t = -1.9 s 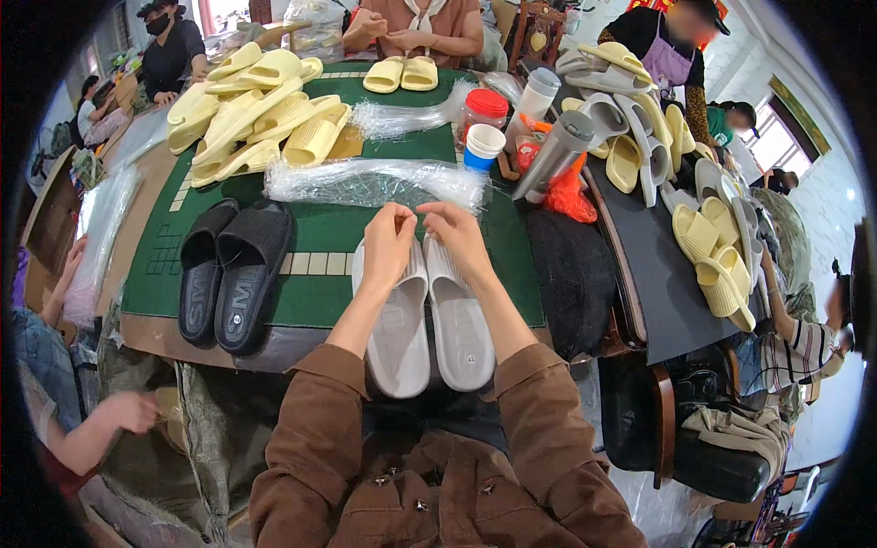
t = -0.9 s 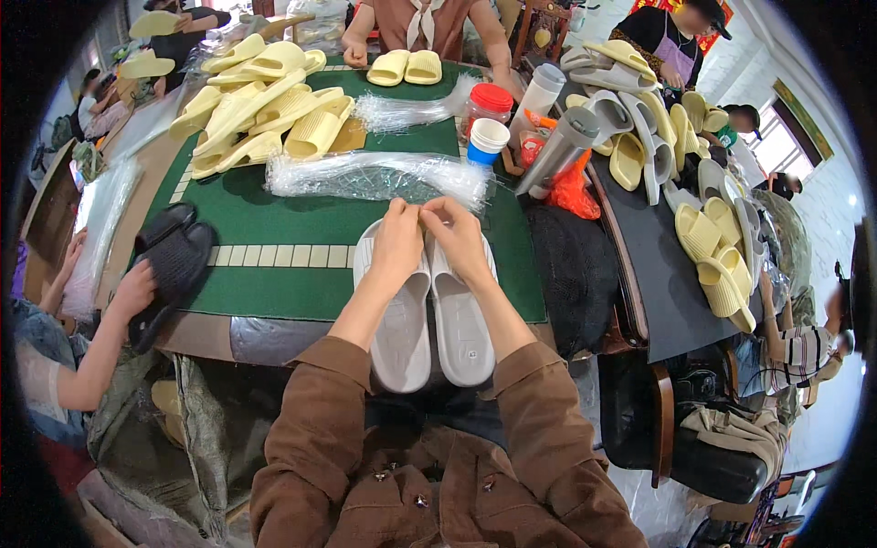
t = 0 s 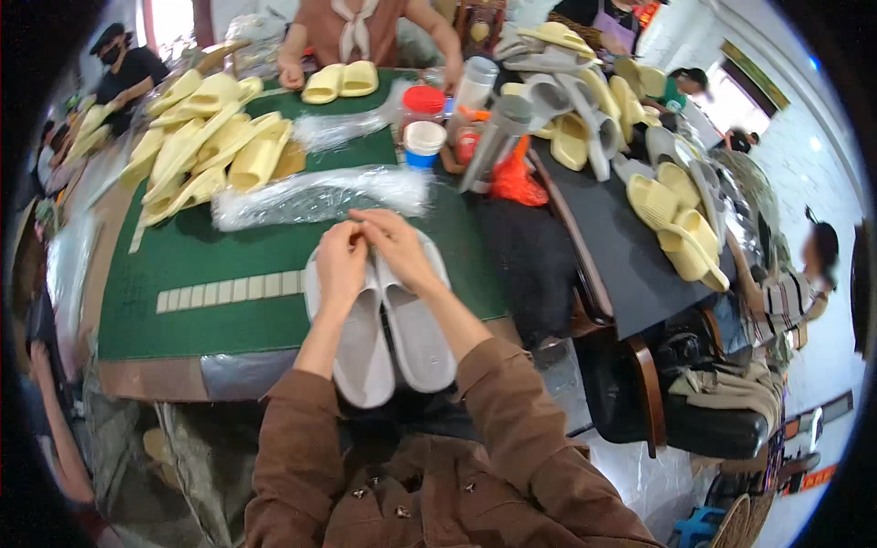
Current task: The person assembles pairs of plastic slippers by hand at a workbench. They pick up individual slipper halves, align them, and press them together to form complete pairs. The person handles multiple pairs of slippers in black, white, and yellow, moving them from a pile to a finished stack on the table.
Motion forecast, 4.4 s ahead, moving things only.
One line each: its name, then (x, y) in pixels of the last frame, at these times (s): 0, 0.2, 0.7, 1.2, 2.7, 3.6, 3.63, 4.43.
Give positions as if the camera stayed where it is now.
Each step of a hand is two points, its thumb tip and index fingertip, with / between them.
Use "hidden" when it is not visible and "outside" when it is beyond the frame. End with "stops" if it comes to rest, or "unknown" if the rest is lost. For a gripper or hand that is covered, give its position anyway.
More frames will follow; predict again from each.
light grey slipper (left foot): (355, 329) (355, 329) (355, 329) (355, 329) (163, 326) (104, 337) stops
light grey slipper (right foot): (415, 315) (415, 315) (415, 315) (415, 315) (213, 308) (136, 310) stops
yellow slipper (left foot): (692, 256) (692, 256) (684, 249) (668, 256) (630, 297) (351, 313) (348, 319) (308, 317)
yellow slipper (right foot): (658, 208) (658, 208) (658, 208) (665, 207) (634, 245) (412, 294) (408, 296) (370, 309)
left hand: (362, 237)/(361, 232) (355, 240)/(357, 235) (353, 241)/(355, 236) (355, 233)/(360, 226) (198, 333)/(188, 308) (252, 302)/(252, 280) (266, 302)/(264, 279) (314, 292)/(313, 269)
right hand: (366, 225)/(355, 218) (401, 193)/(384, 200) (688, 257)/(682, 254) (685, 248)/(677, 266) (651, 275)/(653, 272) (389, 294)/(401, 284) (382, 297)/(394, 286) (425, 288)/(409, 266)

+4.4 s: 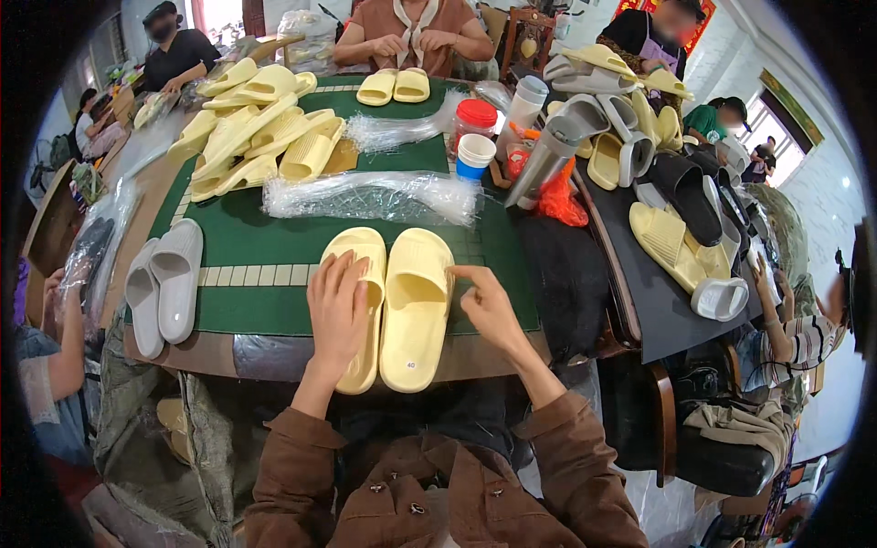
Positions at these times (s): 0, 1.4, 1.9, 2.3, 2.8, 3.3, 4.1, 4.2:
yellow slipper (left foot): (352, 307) (377, 314) (381, 313) (380, 311) (378, 318) stops
yellow slipper (right foot): (415, 307) (444, 313) stops
thin clear plastic tie: hidden hidden (472, 225) (472, 268) (397, 339) (423, 353) stops
left hand: (361, 284)/(363, 262) (395, 304)/(384, 266) (395, 334)/(400, 310) (420, 338)/(407, 307) (329, 311)/(357, 315) (415, 371)/(425, 381) (387, 351)/(397, 333) (388, 347)/(396, 330)
right hand: (468, 294)/(455, 271) (480, 227)/(479, 221) (477, 228)/(473, 225) (489, 266)/(480, 257) (455, 364)/(444, 368) (438, 319)/(424, 321) (453, 325)/(447, 312) (451, 321)/(446, 308)

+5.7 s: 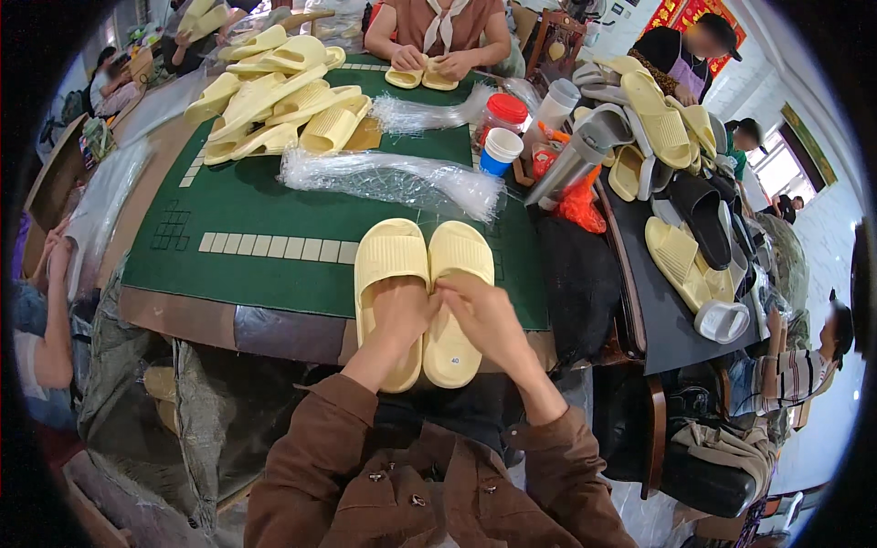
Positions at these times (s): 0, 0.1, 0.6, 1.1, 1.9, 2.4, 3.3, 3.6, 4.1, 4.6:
thin clear plastic tie: (434, 289) (443, 270) (421, 220) (419, 215) (430, 211) (431, 211) (429, 215) (422, 211) (417, 208) (430, 209)
left hand: (440, 295)/(418, 289) (443, 292)/(417, 291) (441, 289)/(416, 281) (443, 292)/(416, 281) (422, 217)/(418, 212) (429, 214)/(425, 213) (425, 220)/(424, 219) (418, 218)/(417, 216) (412, 215)/(413, 212) (419, 223)/(423, 208)
right hand: (449, 289)/(447, 280) (456, 263)/(453, 254) (433, 215)/(430, 209) (429, 209)/(424, 209) (439, 208)/(433, 208) (439, 209)/(433, 207) (440, 215)/(433, 206) (431, 212)/(425, 203) (425, 211)/(422, 207) (513, 194)/(503, 190)

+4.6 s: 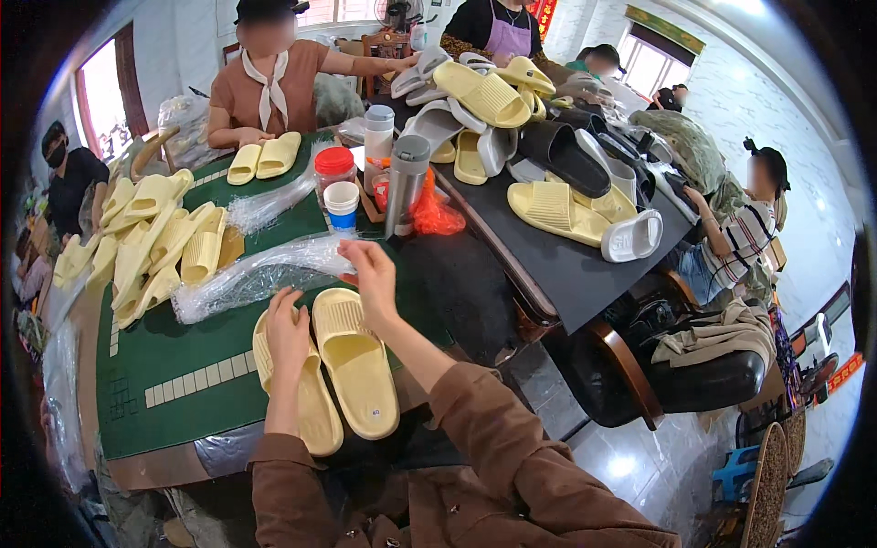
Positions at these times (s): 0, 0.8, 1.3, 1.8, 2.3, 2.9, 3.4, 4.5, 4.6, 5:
yellow slipper (left foot): (303, 384) (303, 384) (303, 384) (287, 375) (165, 411) (113, 439) (87, 423) stops
yellow slipper (right foot): (354, 362) (354, 362) (354, 362) (346, 362) (202, 394) (128, 406) (56, 419) stops
yellow slipper (left foot): (556, 211) (535, 222) (529, 255) (527, 252) (537, 259) (438, 352) (300, 396) (309, 387) (307, 388) (310, 397)
yellow slipper (right foot): (604, 204) (604, 204) (525, 214) (513, 206) (521, 213) (427, 274) (341, 356) (348, 359) stops
left hand: (299, 307)/(296, 293) (301, 308)/(302, 302) (296, 306)/(299, 297) (352, 397)/(335, 364) (197, 412)/(185, 393) (145, 415)/(128, 398) (279, 380)/(263, 354) (338, 360)/(330, 324) (337, 360)/(330, 325) (343, 366)/(334, 334)
right hand: (356, 244)/(347, 244) (532, 215)/(535, 212) (534, 252)/(533, 252) (547, 230)/(550, 210) (550, 231)/(549, 217) (461, 311)/(457, 289) (336, 365)/(330, 340) (377, 265)/(376, 265) (365, 267)/(364, 266) (349, 280)/(348, 281)

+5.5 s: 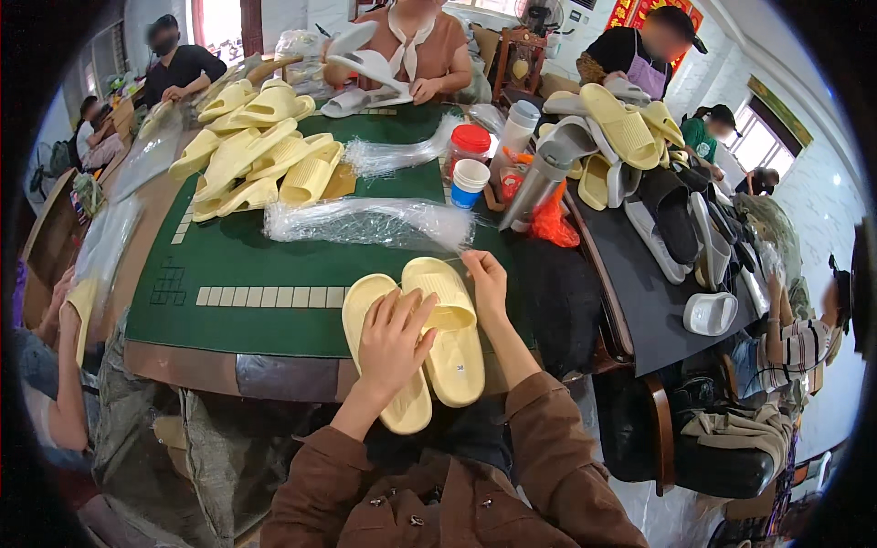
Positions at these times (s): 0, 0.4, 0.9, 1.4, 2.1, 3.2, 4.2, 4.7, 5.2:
thin clear plastic tie: (458, 252) (424, 296) (452, 338) (469, 426) (452, 417) (425, 355) (425, 324) (402, 268) (390, 266)
left hand: (429, 331)/(430, 294) (414, 320)/(409, 286) (362, 336)/(381, 329) (437, 412)/(454, 416) (397, 392)/(406, 375) (435, 372)/(392, 329) (430, 331)/(408, 331) stops
right hand: (466, 254)/(463, 257) (456, 297)/(454, 298) (525, 312)/(512, 297) (427, 368)/(421, 375) (442, 355)/(429, 354) (426, 313)/(424, 297) (442, 316)/(438, 312) (414, 262)/(418, 261) (399, 262)/(387, 258)

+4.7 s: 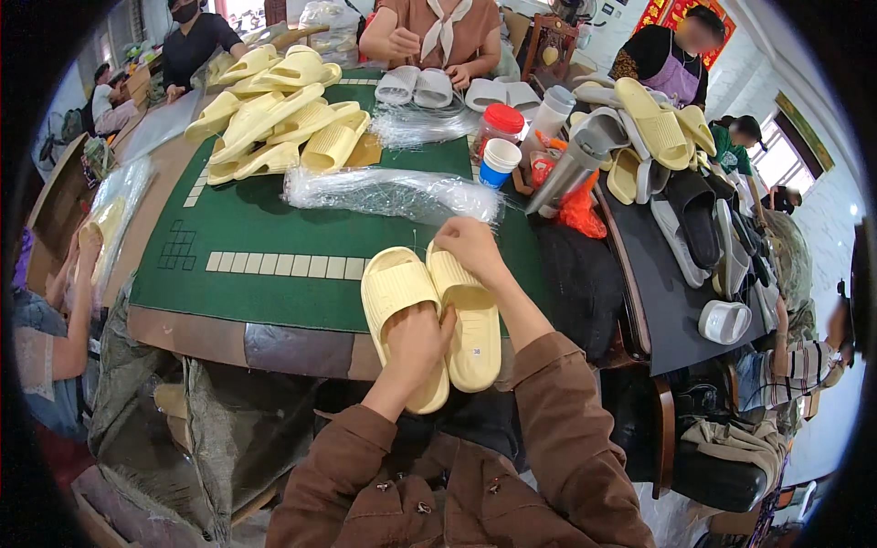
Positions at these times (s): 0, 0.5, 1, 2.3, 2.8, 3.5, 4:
thin clear plastic tie: (425, 244) (413, 241) (422, 237) (423, 233) (427, 235) (426, 234) (440, 228)
left hand: (452, 310)/(428, 309) (454, 309)/(430, 312) (454, 312)/(429, 311) (423, 237)/(422, 236) (420, 240)/(418, 240) (423, 241)/(422, 239) (417, 240)/(423, 233)
right hand: (438, 238)/(442, 238) (423, 237)/(411, 232) (432, 234)/(428, 229) (434, 237)/(428, 223) (437, 237)/(432, 232) (434, 239)/(431, 233) (488, 211)/(481, 212)

